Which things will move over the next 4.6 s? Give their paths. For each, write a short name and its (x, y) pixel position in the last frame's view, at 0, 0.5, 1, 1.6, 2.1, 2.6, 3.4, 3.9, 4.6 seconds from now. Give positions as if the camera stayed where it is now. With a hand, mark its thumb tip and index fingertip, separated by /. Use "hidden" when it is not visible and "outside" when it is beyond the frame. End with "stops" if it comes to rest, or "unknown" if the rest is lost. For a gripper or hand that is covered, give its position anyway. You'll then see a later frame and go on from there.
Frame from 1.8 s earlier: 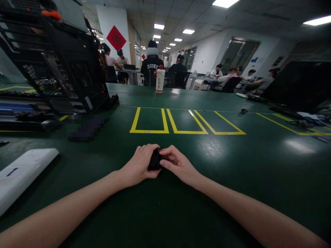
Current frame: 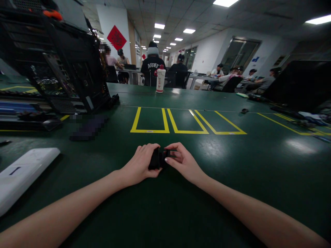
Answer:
right hand: (166, 160)/(167, 150) (161, 158)/(161, 154) (160, 165)/(159, 155) (161, 162)/(161, 156) (161, 168)/(159, 155) (161, 164)/(160, 154) (160, 162)/(161, 155) (161, 161)/(161, 156) (160, 163)/(159, 152)

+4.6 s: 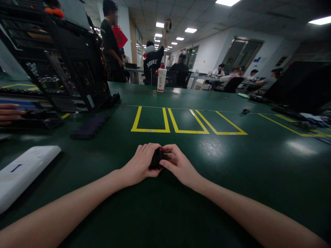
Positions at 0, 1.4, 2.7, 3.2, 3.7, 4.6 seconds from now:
left hand: (159, 168)/(164, 150) (158, 168)/(163, 150) (158, 169)/(163, 145) (158, 169)/(162, 142) (158, 169)/(161, 149) (159, 168)/(162, 149)

